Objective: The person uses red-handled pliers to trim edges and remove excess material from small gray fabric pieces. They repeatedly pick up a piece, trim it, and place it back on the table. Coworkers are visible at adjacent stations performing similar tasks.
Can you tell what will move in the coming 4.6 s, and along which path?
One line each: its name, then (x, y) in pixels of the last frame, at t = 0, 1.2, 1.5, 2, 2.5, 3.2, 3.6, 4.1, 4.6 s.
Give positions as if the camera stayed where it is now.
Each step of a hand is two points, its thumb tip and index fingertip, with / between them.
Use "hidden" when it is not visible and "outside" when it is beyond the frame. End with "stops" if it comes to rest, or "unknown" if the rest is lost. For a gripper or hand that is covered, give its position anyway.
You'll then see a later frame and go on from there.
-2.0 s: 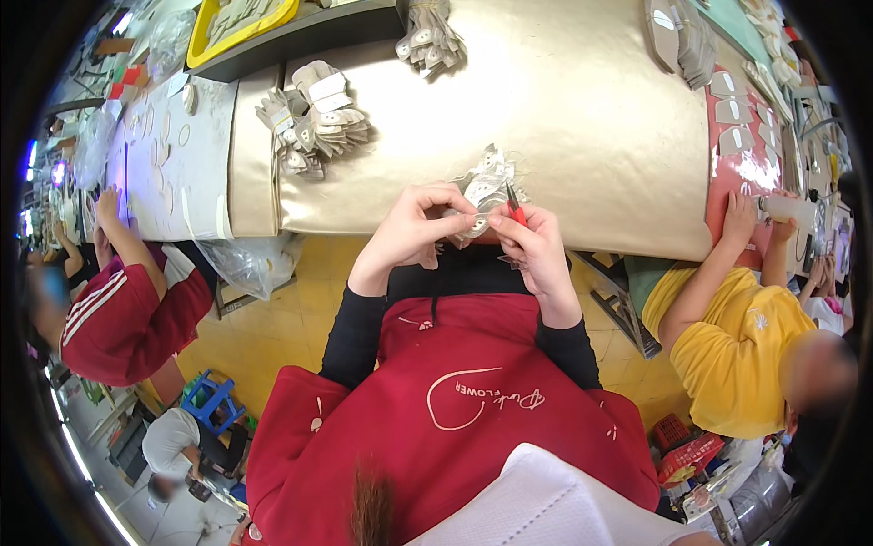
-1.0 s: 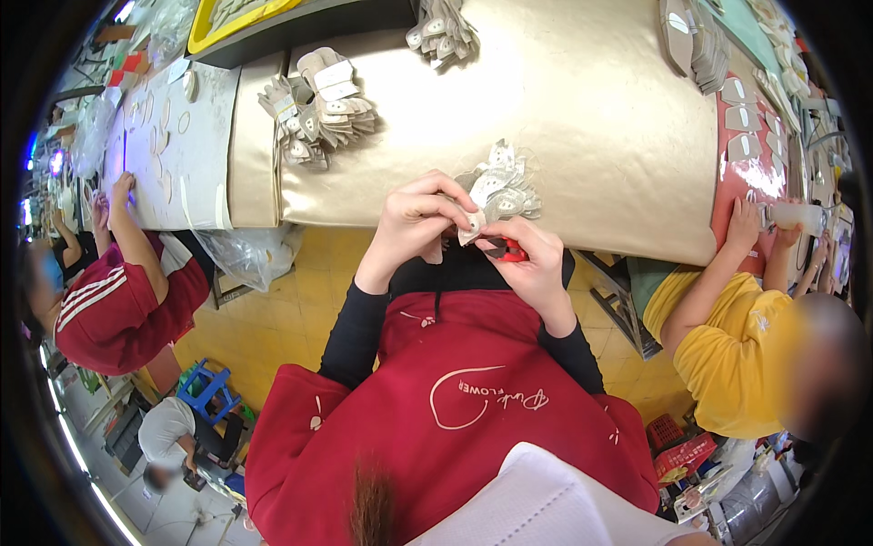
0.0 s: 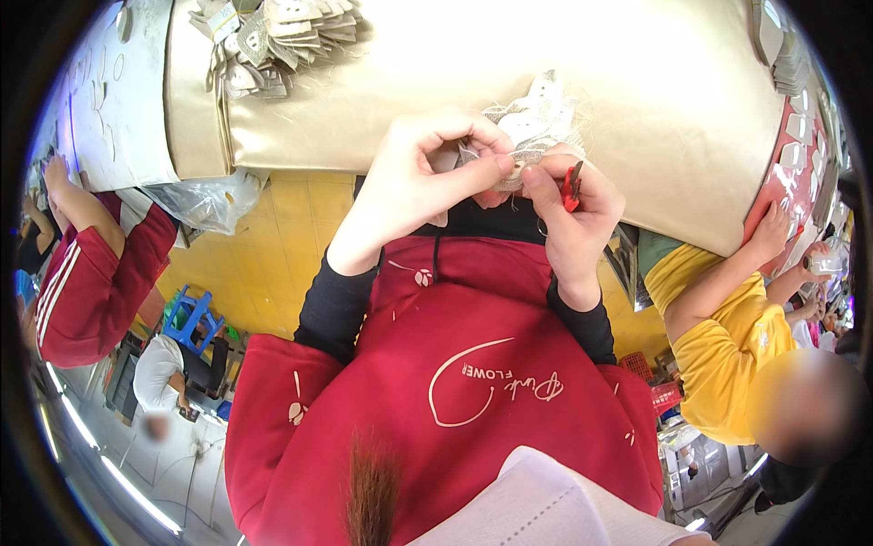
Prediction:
red-handled snips: (572, 186) (598, 157) (576, 200) (510, 196) (523, 194) (570, 149) (568, 127) (578, 117) hidden
left hand: (511, 156)/(512, 152) (455, 141)/(457, 177) (466, 136)/(472, 101) (491, 121)/(491, 93) (507, 109)/(512, 103) (528, 123)/(535, 97) (523, 138)/(532, 97) (516, 133)/(529, 110) (519, 136)/(534, 98)
right hand: (517, 170)/(525, 180) (569, 159)/(580, 120) (538, 192)/(548, 147) (501, 198)/(505, 167) (505, 195)/(509, 164) (557, 148)/(565, 109) (564, 131)/(562, 89) (554, 128)/(545, 89) (577, 129)/(570, 99)

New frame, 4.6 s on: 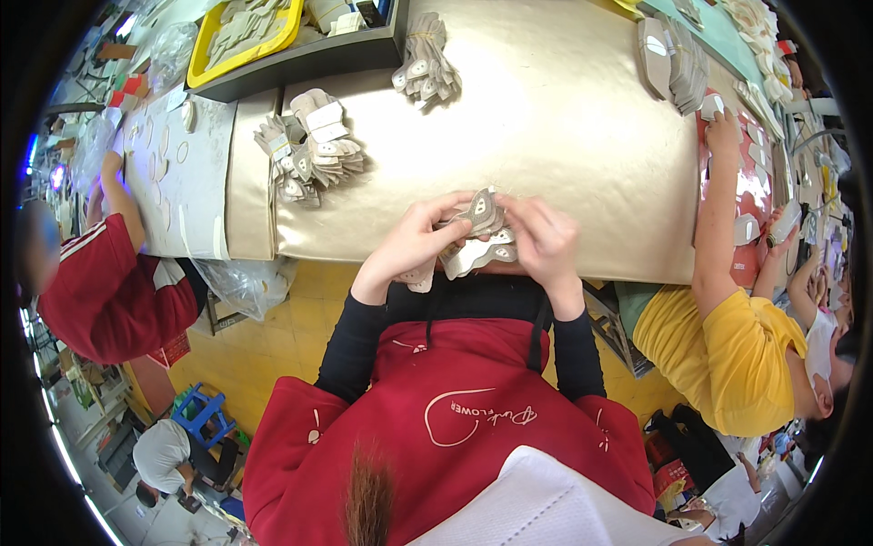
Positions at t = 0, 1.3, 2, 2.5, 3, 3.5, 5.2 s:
red-handled snips: hidden (501, 203) (516, 220) (522, 222) (529, 236) (525, 236) (520, 241)
left hand: (472, 225)/(482, 198) (468, 211)/(478, 206) (465, 249)/(475, 215) (476, 233)/(479, 206) (483, 243)/(482, 219) (473, 222)/(474, 225) (463, 244)/(482, 231)
right hand: (514, 213)/(500, 191) (499, 209)/(495, 183) (505, 221)/(503, 193) (507, 219)/(508, 194) (516, 234)/(516, 210) (513, 235)/(512, 212) (517, 244)/(516, 233)

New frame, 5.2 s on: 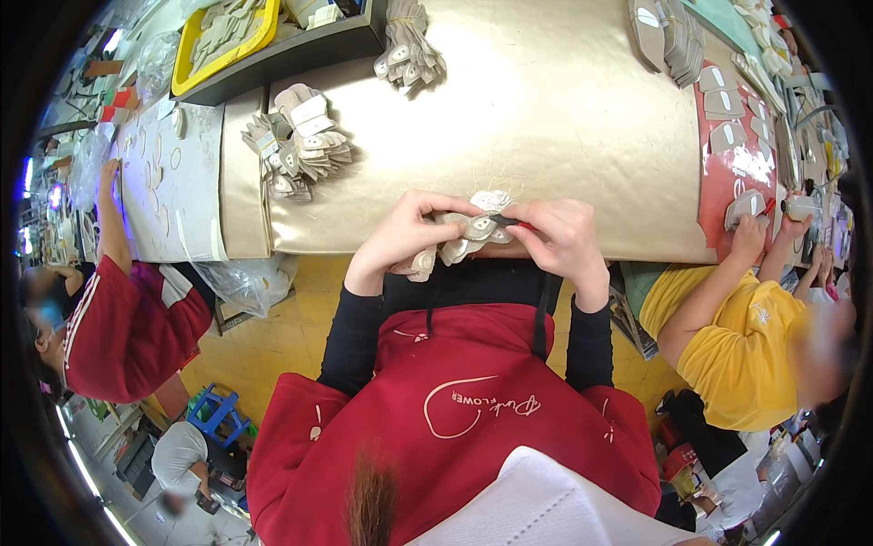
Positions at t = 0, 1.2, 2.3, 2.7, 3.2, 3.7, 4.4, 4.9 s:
red-handled snips: (516, 224) (522, 217) (538, 197) (516, 227) (513, 228) (503, 230) (520, 225) (511, 229)
left hand: (457, 229)/(477, 215) (461, 221)/(442, 236) (466, 221)/(473, 210) (467, 220)/(474, 216) (467, 220)/(470, 219) (462, 226)/(469, 227) (462, 234)/(467, 232) (457, 242)/(459, 239)
right hand: (513, 227)/(511, 216) (512, 221)/(512, 201) (516, 212)/(507, 186) (508, 229)/(508, 213) (507, 232)/(504, 218) (509, 235)/(503, 224) (512, 232)/(510, 214) (504, 236)/(502, 221)

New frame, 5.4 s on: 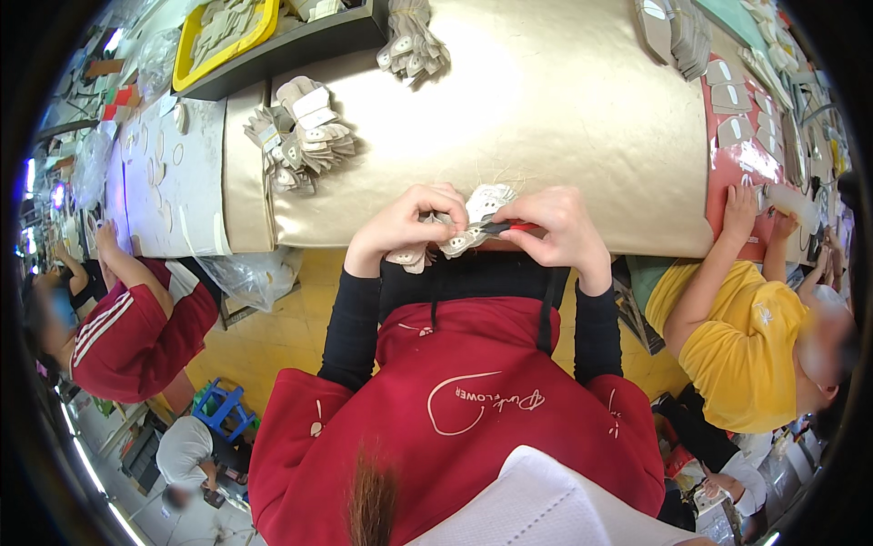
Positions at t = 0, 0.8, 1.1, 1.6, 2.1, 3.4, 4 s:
red-handled snips: (510, 227) (506, 222) (562, 205) (533, 214) (567, 210) (592, 201) (609, 177)
banded bundle of gray fabric pieces: (467, 225) (464, 226) (457, 221) (449, 219) (480, 250) (543, 207) (539, 214)
left hand: (453, 240)/(457, 236) (445, 244)/(449, 240) (429, 190)/(442, 197) (396, 230)/(427, 176) (447, 260)/(474, 230) (539, 224)/(544, 192) (471, 210)/(509, 243)
right hand: (506, 234)/(501, 220) (506, 228)/(502, 217) (537, 205)/(547, 177) (512, 217)/(515, 183) (548, 208)/(557, 181) (550, 200)/(560, 158) (570, 172)/(573, 137)

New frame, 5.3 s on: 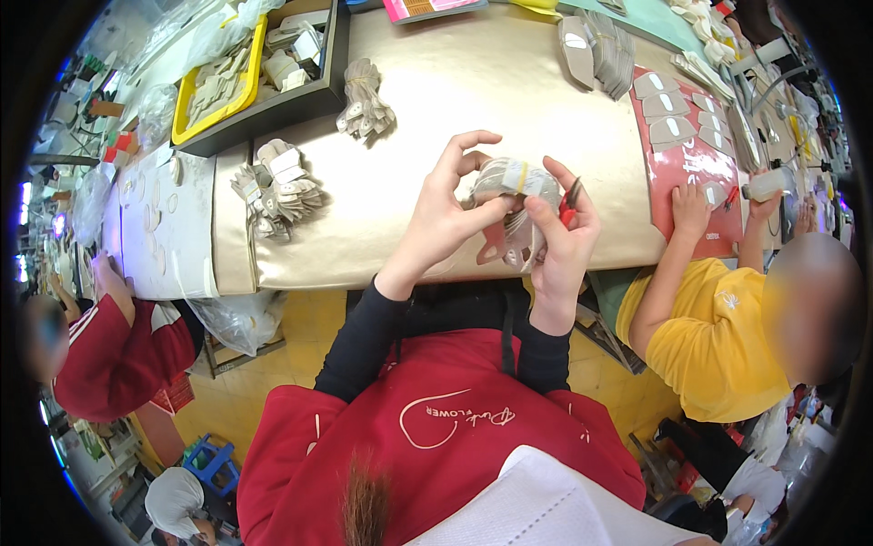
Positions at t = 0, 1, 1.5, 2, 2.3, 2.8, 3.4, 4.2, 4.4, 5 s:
red-handled snips: (569, 206) (563, 200) (564, 214) (578, 214) (589, 209) (528, 224) (504, 255) (499, 252) (480, 255) (498, 229)
banded bundle of gray fabric pieces: (514, 202) (505, 193) (513, 204) (513, 213) (522, 208) (476, 239) (419, 208) (457, 236) (441, 233) (422, 222)
left hand: (508, 205)/(494, 136) (439, 202)/(438, 167) (488, 204)/(501, 198) (449, 245)/(464, 239) (439, 240)/(436, 219) (476, 256)/(487, 220) (409, 220)/(400, 206) (441, 283)/(419, 235) (442, 278)/(412, 206) (448, 256)/(453, 190)
right hand: (524, 195)/(545, 158) (532, 188)/(547, 172) (531, 200)/(547, 187) (552, 198)/(561, 187) (564, 196)/(570, 182) (491, 223)/(502, 194) (479, 249)/(473, 266) (457, 239)/(455, 235) (431, 246)/(432, 239) (467, 227)/(480, 192)

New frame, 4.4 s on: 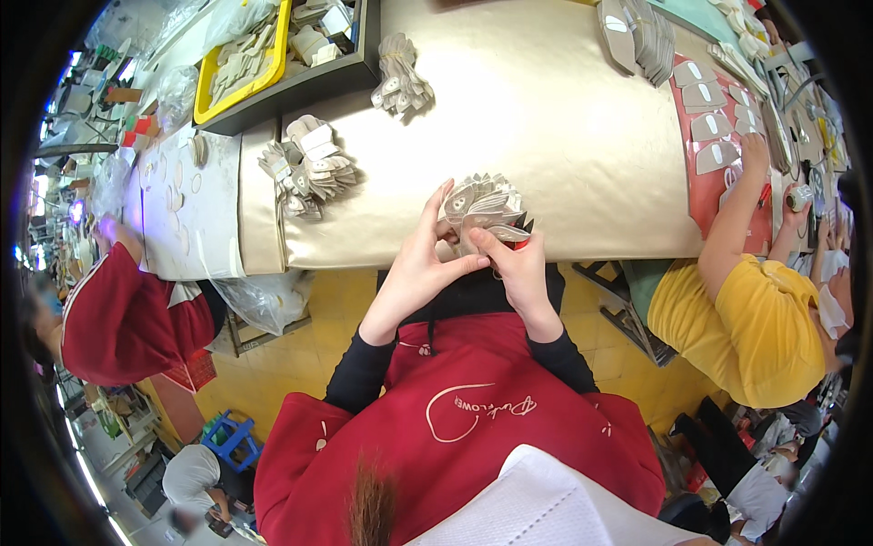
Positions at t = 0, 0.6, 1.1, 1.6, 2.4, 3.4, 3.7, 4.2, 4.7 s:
red-handled snips: (522, 239) (538, 213) (587, 221) (550, 244) (449, 263) (520, 255) (521, 264) (543, 241) (528, 261)
banded bundle of gray fabric pieces: (482, 214) (461, 203) (467, 197) (464, 197) (398, 213) (464, 203) (467, 208) (476, 199) (479, 205)
left hand: (481, 261)/(451, 186) (487, 239)/(494, 171) (493, 237)/(492, 194) (485, 220)/(481, 203) (410, 246)/(410, 229) (448, 209)/(474, 203) (451, 207)/(479, 203) (446, 191)/(481, 189) (456, 199)/(492, 197)
right hand: (472, 229)/(472, 220) (508, 209)/(521, 174) (577, 223)/(582, 204) (528, 232)/(533, 212) (415, 253)/(421, 220) (481, 251)/(489, 206) (482, 259)/(488, 213) (506, 240)/(505, 209) (497, 259)/(502, 207)

